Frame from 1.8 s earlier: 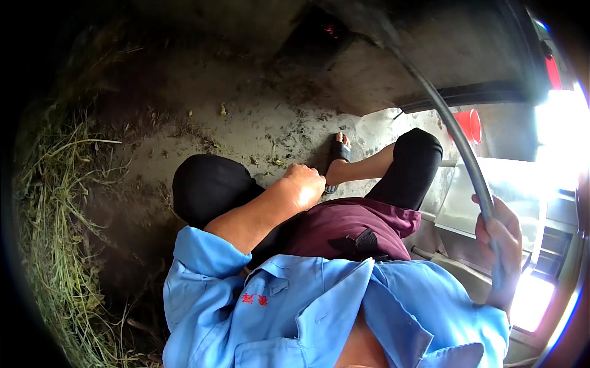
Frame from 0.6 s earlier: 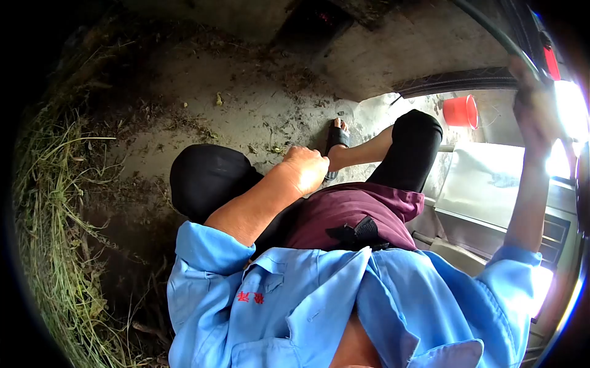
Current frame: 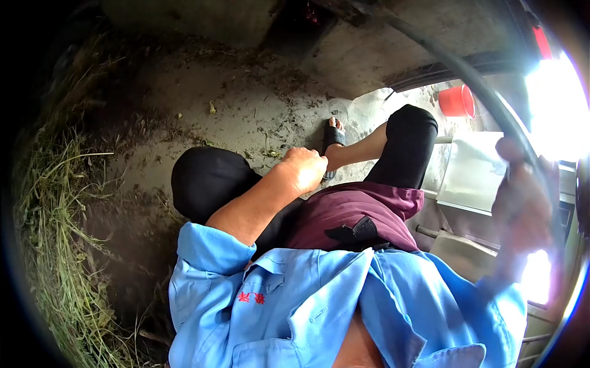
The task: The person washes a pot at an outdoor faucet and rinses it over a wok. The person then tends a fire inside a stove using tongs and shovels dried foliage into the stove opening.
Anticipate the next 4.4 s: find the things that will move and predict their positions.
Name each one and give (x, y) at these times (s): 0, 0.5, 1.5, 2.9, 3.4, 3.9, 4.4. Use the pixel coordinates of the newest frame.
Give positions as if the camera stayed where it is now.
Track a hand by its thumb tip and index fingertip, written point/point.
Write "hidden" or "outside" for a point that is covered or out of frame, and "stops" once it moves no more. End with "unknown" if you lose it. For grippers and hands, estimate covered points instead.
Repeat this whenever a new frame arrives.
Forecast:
metal shovel with tubular handle: (456, 66) outside (255, 147) (185, 130) (260, 111) (413, 90) (465, 83)
scoop of dried leaf debris: hidden hidden (122, 137) (119, 125) (175, 69) (397, 8) (435, 28)
left hand: (312, 173)/(314, 168) (305, 174)/(306, 170) (299, 196)/(300, 187) (307, 177)/(303, 173) (306, 191)/(307, 181) (279, 173)/(279, 172) (288, 173)/(290, 169)
right hand: (536, 145)/(529, 156) (503, 32)/(499, 33) (347, 151)/(346, 159) (235, 144)/(238, 141) (331, 148)/(335, 149) (475, 195)/(469, 192) (510, 147)/(497, 151)

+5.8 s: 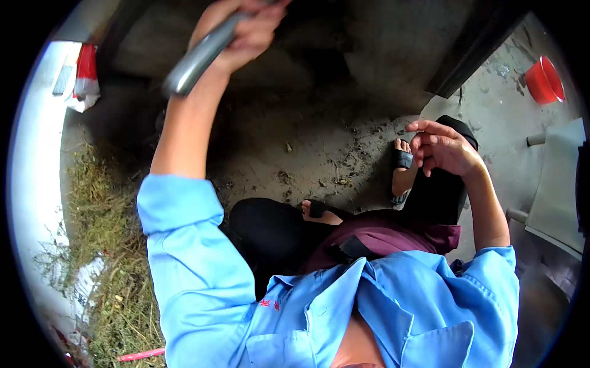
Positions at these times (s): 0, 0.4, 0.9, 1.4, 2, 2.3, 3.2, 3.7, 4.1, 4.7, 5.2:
metal shovel with tubular handle: (221, 39) (235, 45) (226, 57) (232, 44) (251, 122) (237, 171) (290, 145) (286, 142) (281, 202) (224, 230) (227, 199)
left hand: (255, 4)/(286, 4) (233, 60)/(253, 48) (227, 72)/(254, 53) (236, 58)/(260, 41) (233, 221)/(254, 176) (232, 302)/(241, 269) (255, 198)/(252, 187) (277, 240)/(272, 239) (322, 243)/(320, 248) (338, 244)/(339, 248) (337, 250)/(332, 252)

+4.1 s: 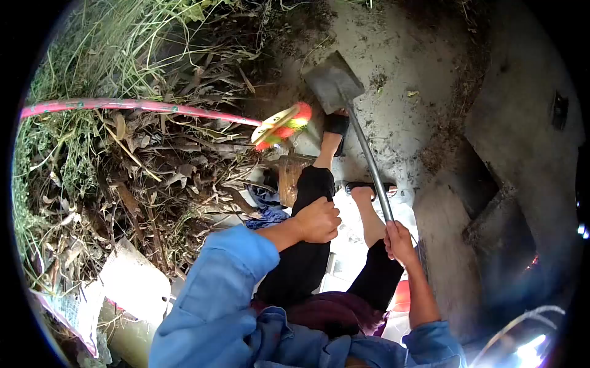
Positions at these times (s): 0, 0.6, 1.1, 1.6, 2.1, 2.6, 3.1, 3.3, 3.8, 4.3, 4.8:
metal shovel with tubular handle: (361, 143) (311, 54) (352, 31) (383, 103) (426, 102) (427, 31) (412, 45) (410, 65) (413, 134) (423, 238) (409, 309)
scoop of dried leaf debris: hidden hidden outside (410, 34) (454, 45) outside outside (425, 11) (458, 80) (504, 205) (497, 302)
left hand: (334, 230)/(329, 225) (332, 227)/(328, 223) (328, 230)/(325, 224) (331, 229)/(330, 223) (333, 221)/(333, 216) (326, 207)/(326, 201) (320, 208)/(319, 203) (319, 211)/(318, 207) (321, 210)/(320, 204) (319, 242)/(330, 235) (212, 142)/(224, 134)
right hand: (389, 222)/(387, 234) (311, 110)/(305, 125) (361, 90)/(366, 90) (378, 195)/(380, 195) (414, 166)/(411, 175) (410, 79)/(414, 82) (393, 108)/(396, 110) (390, 130)/(392, 130) (378, 212)/(382, 213) (362, 302)/(366, 302) (309, 343)/(311, 341)

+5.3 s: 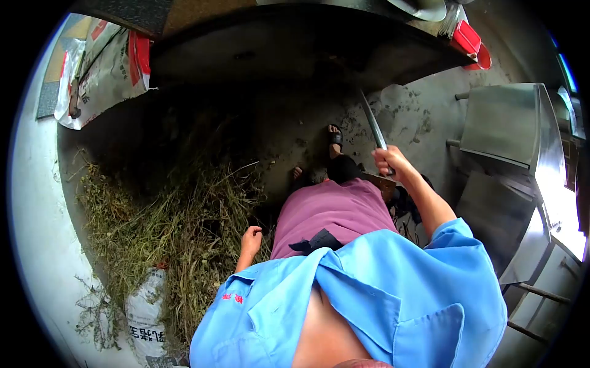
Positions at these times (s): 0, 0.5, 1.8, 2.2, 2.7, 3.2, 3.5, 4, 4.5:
metal shovel with tubular handle: (369, 112) (371, 108) (363, 132) (327, 147) (253, 124) (189, 123) (168, 129) (246, 129) (222, 149)
bunch of dried plant stalks: (203, 143) (203, 143) (203, 143) (203, 143) (203, 143) (158, 155) (148, 166) (161, 153) (170, 136)
left hand: (260, 233)/(260, 229) (272, 228)/(273, 223) (276, 237)/(276, 233) (281, 214)/(281, 212) (258, 165)/(260, 164) (168, 173)/(172, 165) (157, 185)/(150, 177) (170, 175)/(166, 168) (184, 148)/(186, 142)
right hand: (376, 153)/(379, 153) (375, 138)/(380, 142) (381, 193)/(385, 196) (360, 180)/(365, 179) (271, 143)/(275, 141) (212, 140)/(211, 137) (182, 142)/(185, 143) (270, 152)/(273, 146) (247, 169)/(250, 165)

